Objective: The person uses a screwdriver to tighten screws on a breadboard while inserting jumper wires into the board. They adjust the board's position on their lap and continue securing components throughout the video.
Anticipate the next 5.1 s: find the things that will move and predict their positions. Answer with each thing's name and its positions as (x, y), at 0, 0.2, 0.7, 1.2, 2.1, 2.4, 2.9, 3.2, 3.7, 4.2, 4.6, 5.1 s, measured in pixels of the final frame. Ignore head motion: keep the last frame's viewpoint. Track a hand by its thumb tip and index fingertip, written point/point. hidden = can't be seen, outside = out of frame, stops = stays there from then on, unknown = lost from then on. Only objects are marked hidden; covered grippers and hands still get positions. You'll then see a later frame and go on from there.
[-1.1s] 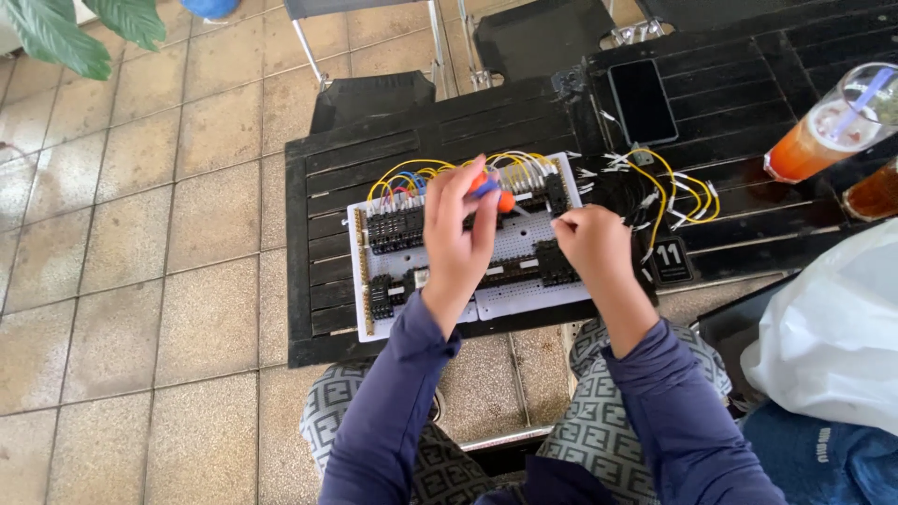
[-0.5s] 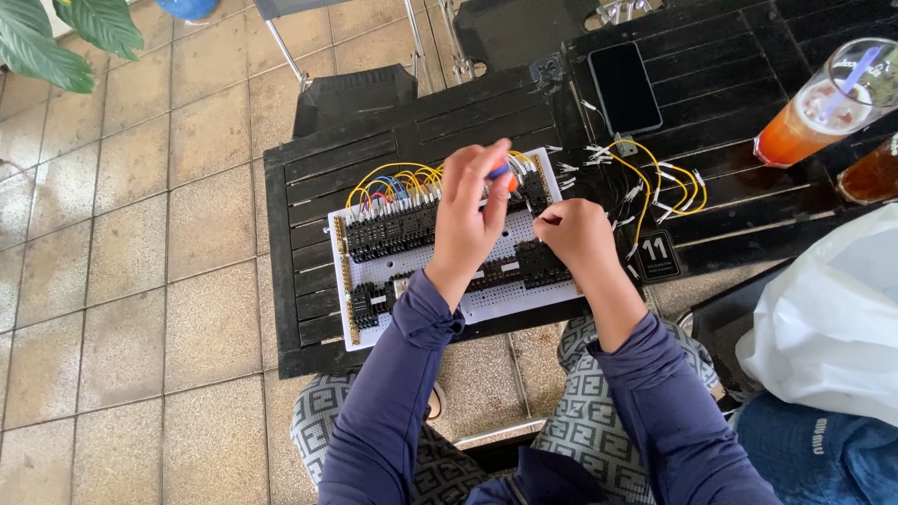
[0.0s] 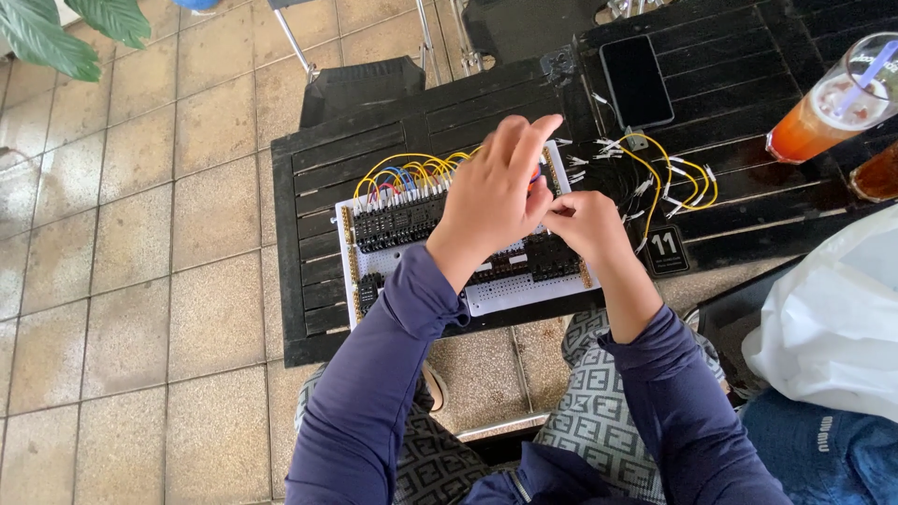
orange and blue screwdriver: (536, 175) (529, 165) (356, 245) (350, 253) (323, 263) (411, 279) (538, 288) (572, 302) (571, 306) (572, 293) (524, 304) (538, 311)
white wiring board with terminal blocks: (463, 241) (463, 241) (459, 242) (456, 241) (440, 233) (442, 229) (455, 232) (458, 233) (460, 243) stops
left hand: (542, 173)/(556, 123) (547, 160)/(531, 137) (302, 228)/(314, 236) (304, 237)/(323, 242) (259, 278)/(273, 267) (372, 317)/(367, 294) (550, 325)/(537, 311) (598, 350)/(616, 326) (620, 351)/(583, 326) (602, 322)/(604, 276) (516, 333)/(507, 319) (547, 334)/(537, 330)
right hand: (546, 214)/(543, 216) (544, 216)/(543, 214) (533, 189)/(564, 173) (526, 181)/(558, 172) (532, 161)/(557, 142) (530, 156)/(552, 140) (541, 166)/(567, 147) (543, 165)/(570, 144) (558, 170)/(577, 143) (545, 162)/(570, 146) (548, 167)/(572, 148) (538, 150)/(557, 142)

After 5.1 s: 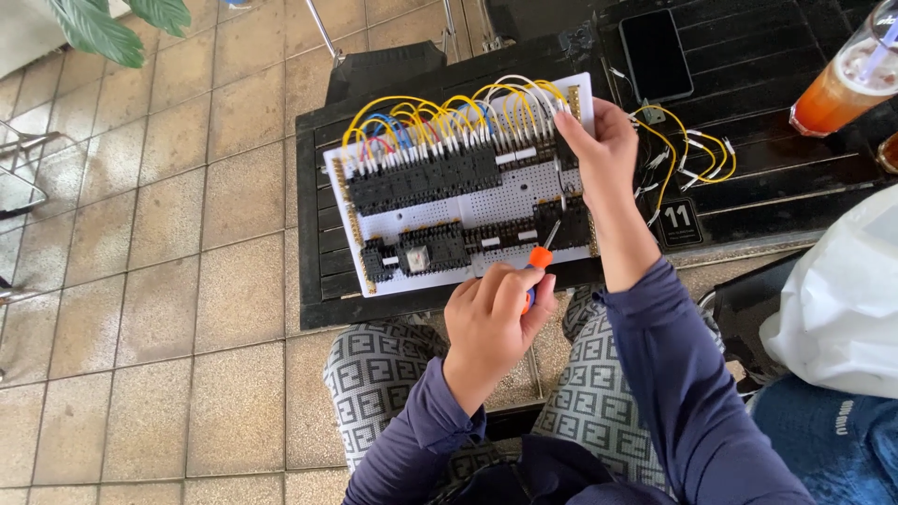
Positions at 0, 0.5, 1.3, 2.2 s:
orange and blue screwdriver: (540, 258) (530, 273) (516, 260) (496, 260)
small gray relay cube: (652, 114) (652, 114) (653, 113) (624, 84)
left hand: (549, 280)/(538, 276) (532, 292)/(525, 288) (505, 278)/(500, 276) (478, 276)/(475, 272)
right hand: (549, 110)/(569, 104) (544, 117)/(561, 125) (641, 116)/(636, 97) (629, 90)/(627, 97)

